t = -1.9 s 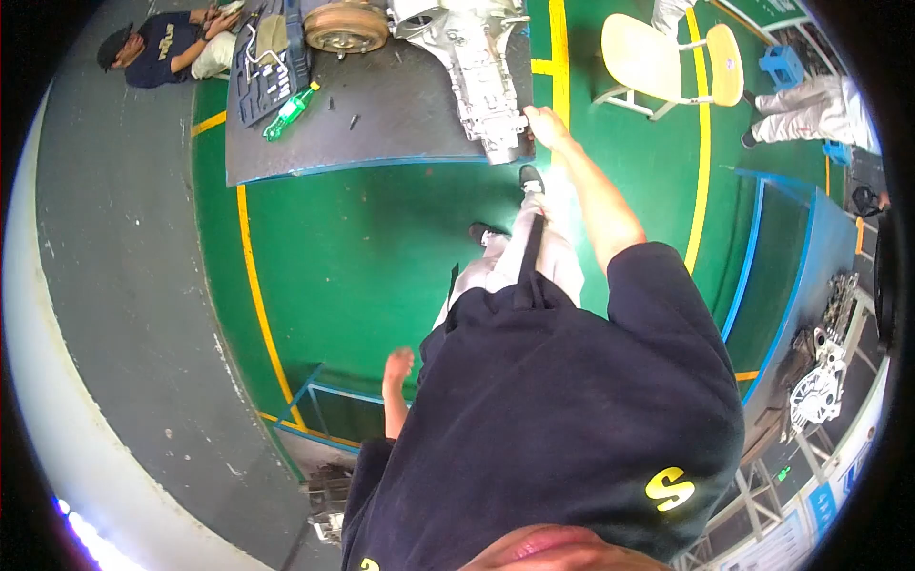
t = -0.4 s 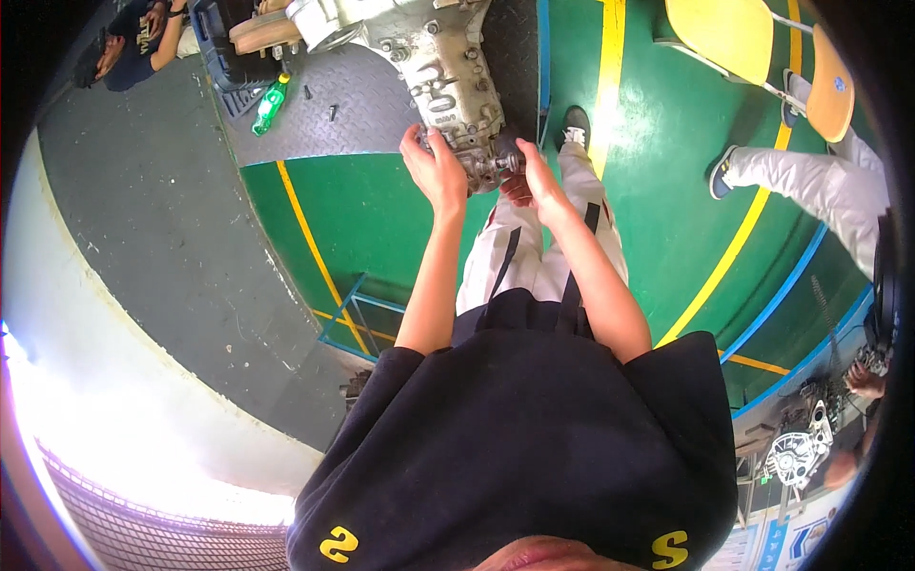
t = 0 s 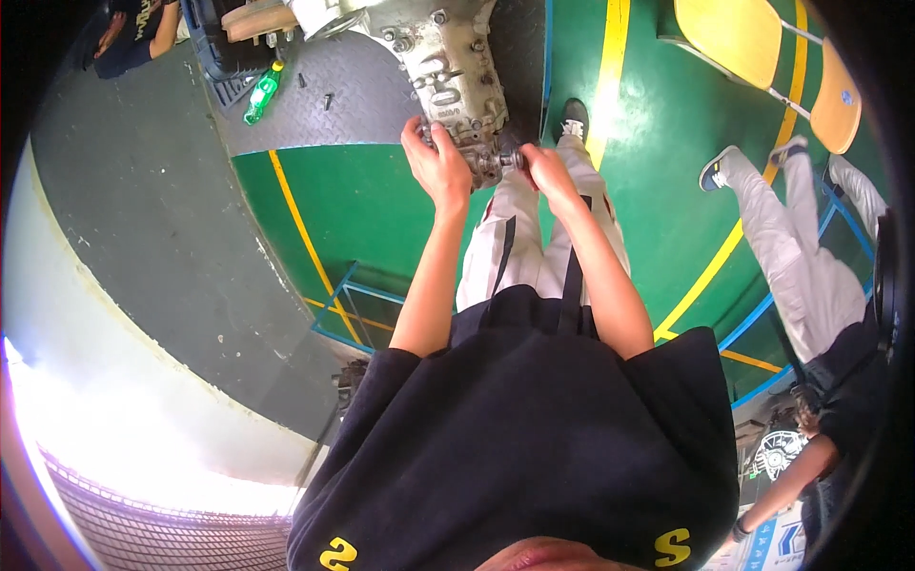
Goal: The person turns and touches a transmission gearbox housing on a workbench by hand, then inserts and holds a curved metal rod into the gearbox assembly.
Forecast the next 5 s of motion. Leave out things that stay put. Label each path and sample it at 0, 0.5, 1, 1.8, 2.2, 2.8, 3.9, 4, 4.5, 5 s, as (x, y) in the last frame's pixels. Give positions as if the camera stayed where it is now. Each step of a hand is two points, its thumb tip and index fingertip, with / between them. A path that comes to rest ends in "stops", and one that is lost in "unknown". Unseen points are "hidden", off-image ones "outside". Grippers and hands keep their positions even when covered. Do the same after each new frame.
silver transmission gearbox housing: (446, 74) (448, 65) (450, 71) (454, 72) (456, 72) (452, 49) (468, 19) (464, 20) (451, 28) (438, 35)
left hand: (436, 128)/(420, 121) (437, 129)/(420, 119) (441, 128)/(421, 118) (473, 193)/(435, 168) (475, 193)/(437, 170) (474, 185)/(427, 164) (445, 255)/(445, 248) (439, 254)/(436, 246) (464, 192)/(444, 173) (507, 166)/(485, 149)
right hand: (522, 141)/(522, 168) (520, 137)/(519, 157) (523, 147)/(528, 166) (523, 130)/(538, 150) (522, 135)/(532, 151) (533, 135)/(526, 130) (534, 122)/(542, 130) (535, 132)/(545, 138) (529, 122)/(535, 140) (517, 172)/(511, 151)

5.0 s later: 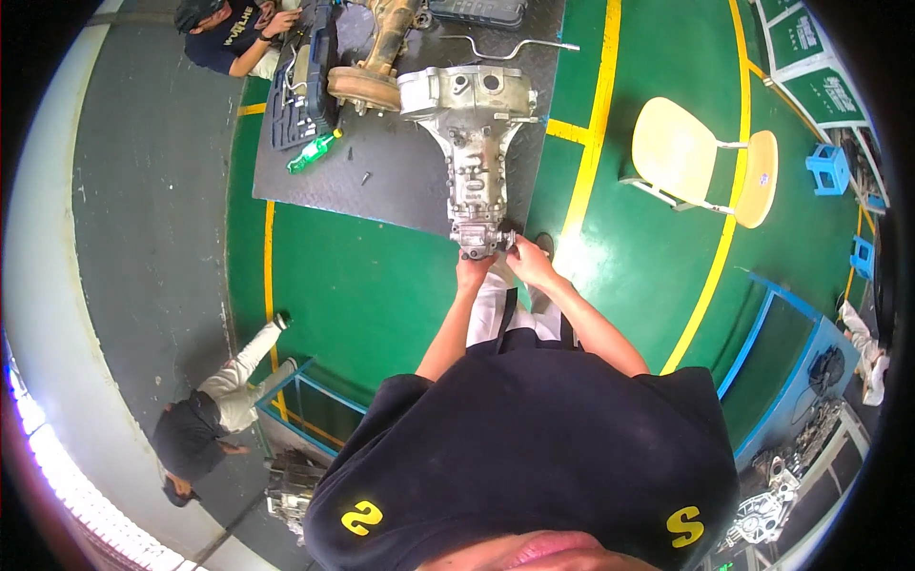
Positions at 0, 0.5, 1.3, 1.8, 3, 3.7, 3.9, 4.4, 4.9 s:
silver transmission gearbox housing: (473, 147) (475, 154) (469, 157) (489, 132) (520, 77) (502, 69) stops
left hand: (498, 257)/(482, 244) (497, 266)/(484, 264) (455, 269)/(424, 269) (498, 197)/(449, 199) (537, 14)/(501, 6) outside (532, 1)/outside outside (425, 137)/(428, 139)
right hand: (510, 254)/(507, 239) (505, 251)/(515, 248) (489, 227)/(501, 247) (533, 149)/(539, 174) (577, 25)/(569, 41) (572, 8)/(569, 28) (572, 5)/(568, 29) (564, 2)/(571, 17) (558, 37)/(566, 20)

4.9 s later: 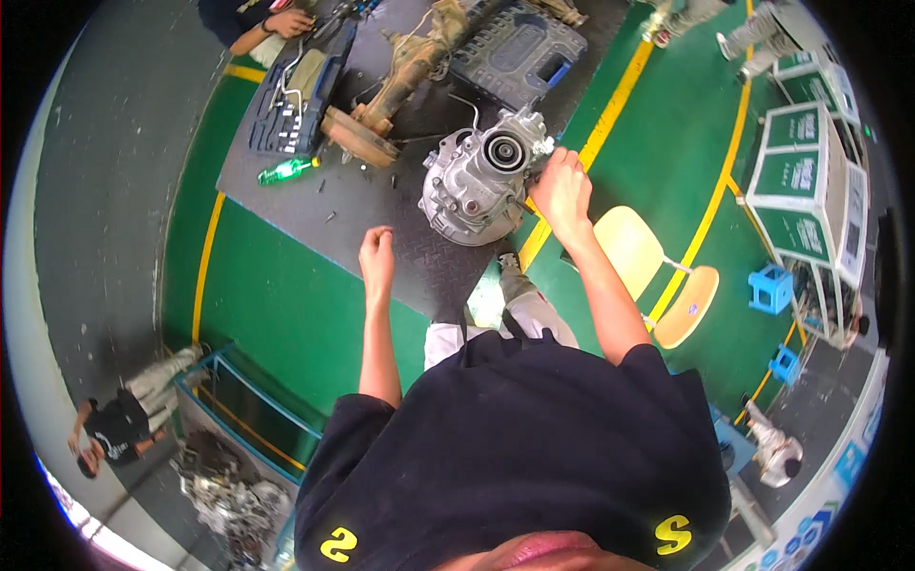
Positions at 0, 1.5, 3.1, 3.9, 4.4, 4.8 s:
left hand: (387, 231)/(391, 228) (426, 310)/(424, 298) (445, 324)/(443, 308) (444, 324)/(437, 309) (445, 325)/(437, 312) (437, 330)/(429, 320)
right hand: (546, 176)/(562, 161) (563, 179)/(563, 187) (547, 180)/(543, 194) (542, 184)/(536, 202) (536, 181)/(532, 207) (547, 174)/(539, 195)

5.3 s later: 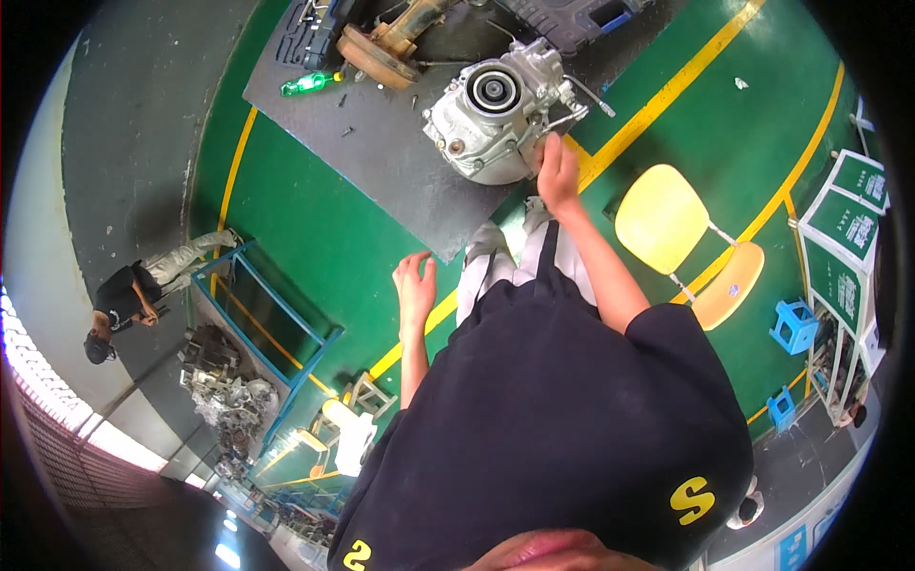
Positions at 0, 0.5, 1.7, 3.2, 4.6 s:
left hand: (432, 262)/(428, 253) (433, 273)/(428, 261) (431, 286)/(426, 283) (445, 312)/(441, 311) (442, 316)/(440, 315)
right hand: (554, 130)/(545, 160) (559, 130)/(542, 155) (580, 100)/(574, 126) (568, 116)/(572, 136) (564, 131)/(566, 148)

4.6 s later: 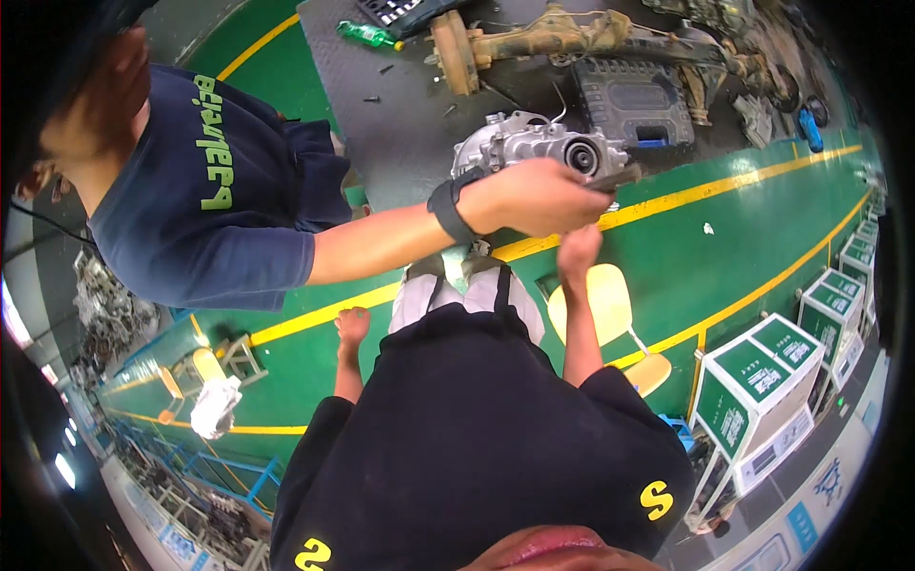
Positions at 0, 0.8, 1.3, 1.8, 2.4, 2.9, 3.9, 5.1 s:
left hand: (367, 314)/(364, 312) (364, 300)/(362, 296) (590, 207)/(593, 200) (537, 214)/(548, 212) (362, 309)/(361, 306) stops
right hand: (591, 212)/(582, 225) (565, 211)/(576, 197) (567, 214)/(573, 206) (574, 212)/(566, 212) (585, 213)/(570, 218) (589, 213)/(573, 220) (587, 215)/(567, 222) (589, 218)/(576, 224)

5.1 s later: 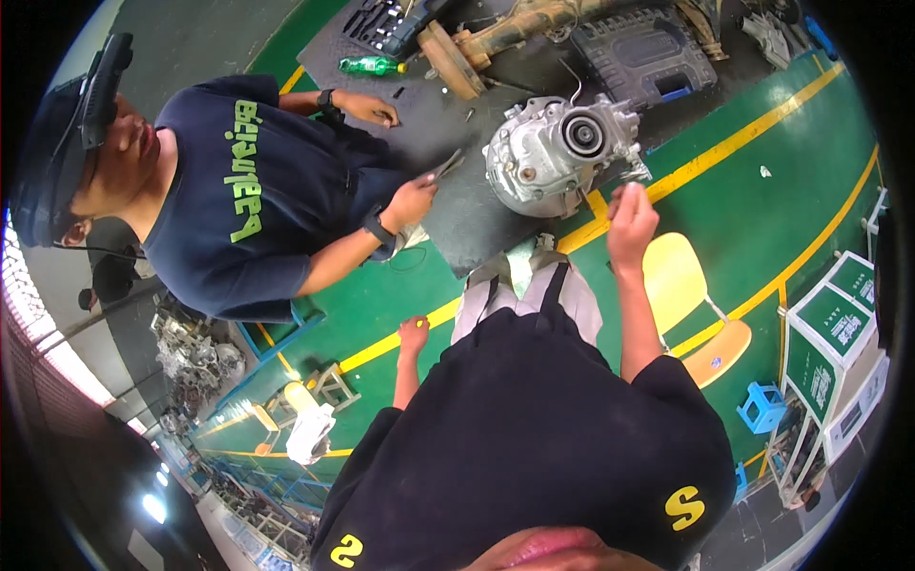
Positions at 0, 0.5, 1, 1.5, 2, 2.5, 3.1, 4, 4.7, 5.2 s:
left hand: (427, 322)/(426, 318) (431, 326)/(430, 325) (426, 315)/(425, 311) (428, 314)/(428, 312) (429, 315)/(429, 313) (430, 317)/(430, 314) (426, 313)/(425, 310) (424, 311)/(421, 307) (490, 159)/(541, 174) (378, 140)/(381, 130)
right hand: (619, 186)/(609, 196) (628, 190)/(608, 203) (623, 177)/(606, 192) (614, 179)/(595, 195) (617, 185)/(604, 198) (626, 182)/(606, 194) (627, 183)/(608, 193) (605, 191)/(604, 187) (629, 189)/(606, 181) (620, 182)/(592, 175)

